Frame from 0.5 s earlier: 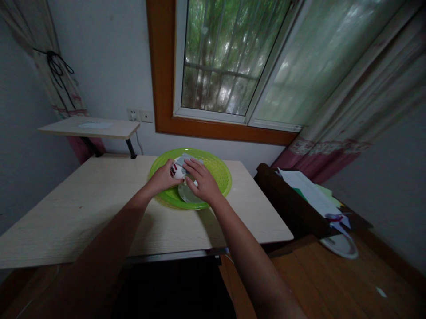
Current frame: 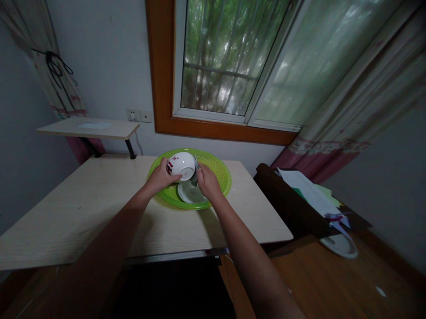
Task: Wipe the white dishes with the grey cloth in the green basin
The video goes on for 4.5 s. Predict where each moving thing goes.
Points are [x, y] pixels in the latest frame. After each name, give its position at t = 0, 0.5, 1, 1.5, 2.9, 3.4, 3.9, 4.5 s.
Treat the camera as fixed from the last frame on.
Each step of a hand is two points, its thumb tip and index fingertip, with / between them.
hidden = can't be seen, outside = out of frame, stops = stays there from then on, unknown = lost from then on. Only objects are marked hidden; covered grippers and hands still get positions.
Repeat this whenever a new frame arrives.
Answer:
grey cloth: [196, 171] [195, 166] [187, 165] [197, 167] [189, 167] [194, 164] [191, 164] [195, 169]
right hand: [198, 170]/[194, 163] [198, 173]/[193, 160] [192, 178]/[182, 168] [190, 172]/[195, 159] [188, 177]/[186, 163] [197, 168]/[193, 160] [195, 171]/[191, 161] [196, 171]/[194, 163]

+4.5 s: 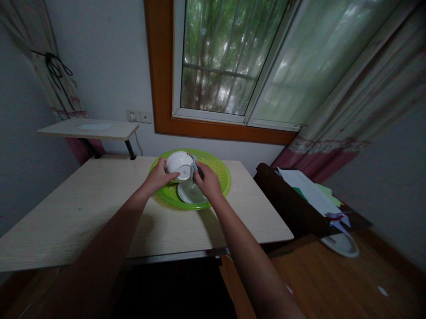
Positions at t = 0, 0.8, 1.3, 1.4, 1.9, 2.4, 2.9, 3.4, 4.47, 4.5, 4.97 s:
grey cloth: [194, 169] [191, 169] [186, 167] [187, 167] [192, 170] [193, 168] [184, 167] [197, 169] [197, 167] [197, 167] [184, 164]
right hand: [195, 171]/[193, 163] [194, 173]/[191, 165] [188, 180]/[182, 167] [187, 178]/[185, 162] [189, 172]/[195, 159] [189, 177]/[197, 160] [187, 179]/[184, 163] [199, 169]/[196, 159] [199, 172]/[195, 161] [199, 172]/[196, 161] [187, 181]/[181, 169]

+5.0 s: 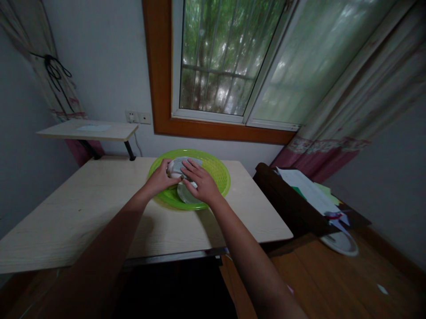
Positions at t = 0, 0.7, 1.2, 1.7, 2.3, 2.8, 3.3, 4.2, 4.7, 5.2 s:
grey cloth: [183, 165] [189, 172] [186, 165] [189, 172] [187, 165] [188, 169] [187, 167] [188, 165] [194, 166] [193, 167]
right hand: [186, 181]/[180, 169] [193, 172]/[193, 161] [189, 178]/[185, 163] [193, 173]/[190, 161] [191, 177]/[185, 165] [194, 174]/[189, 165] [192, 175]/[187, 165] [184, 182]/[181, 165] [189, 174]/[192, 159] [187, 177]/[189, 160]

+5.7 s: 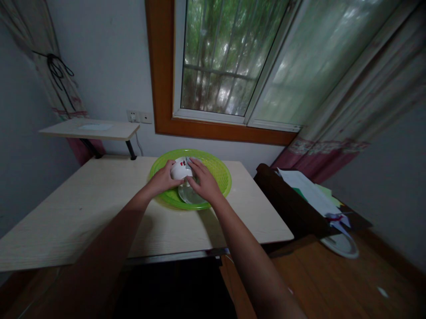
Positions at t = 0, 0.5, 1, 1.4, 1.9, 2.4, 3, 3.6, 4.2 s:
right hand: [188, 178]/[187, 162] [193, 171]/[195, 160] [187, 182]/[182, 167] [191, 174]/[194, 160] [187, 179]/[187, 162] [190, 175]/[190, 161] [188, 179]/[186, 163] [189, 174]/[192, 160] [189, 176]/[189, 162]

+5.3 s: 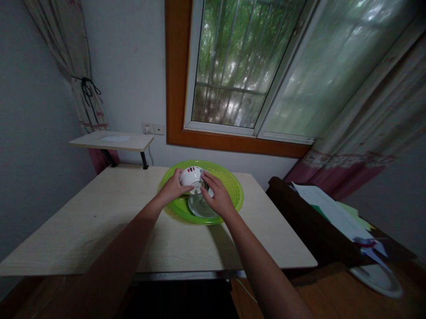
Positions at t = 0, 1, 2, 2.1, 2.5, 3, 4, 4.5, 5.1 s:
grey cloth: [202, 179] [200, 179] [209, 197] [210, 199] [210, 182] [205, 176] [203, 176] [210, 184] [205, 176]
left hand: [193, 188]/[185, 173] [195, 189]/[188, 175] [195, 190]/[188, 174] [195, 190]/[188, 173] [196, 193]/[191, 176] [195, 196]/[190, 182] [195, 196]/[190, 183] [195, 192]/[188, 179] [195, 189]/[186, 179]
right hand: [202, 189]/[200, 175] [201, 191]/[197, 178] [200, 188]/[208, 172] [200, 188]/[208, 172] [199, 191]/[206, 171] [199, 196]/[194, 181] [197, 197]/[193, 180] [207, 182]/[207, 173] [205, 190]/[201, 177]

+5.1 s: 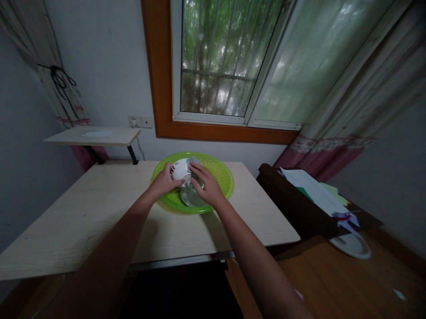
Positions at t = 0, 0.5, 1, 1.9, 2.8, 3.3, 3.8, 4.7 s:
grey cloth: [192, 167] [191, 185] [195, 189] [198, 169] [198, 174] [192, 169] [193, 170] [198, 184]
left hand: [184, 180]/[175, 170] [178, 173]/[167, 166] [181, 179]/[172, 166] [185, 183]/[179, 169] [184, 181]/[177, 168] stops
right hand: [193, 180]/[188, 167] [191, 177]/[192, 164] [188, 180]/[196, 162] [192, 180]/[196, 161] [199, 171]/[196, 163] [196, 177]/[191, 163] [196, 175]/[190, 167] [191, 179]/[202, 167]

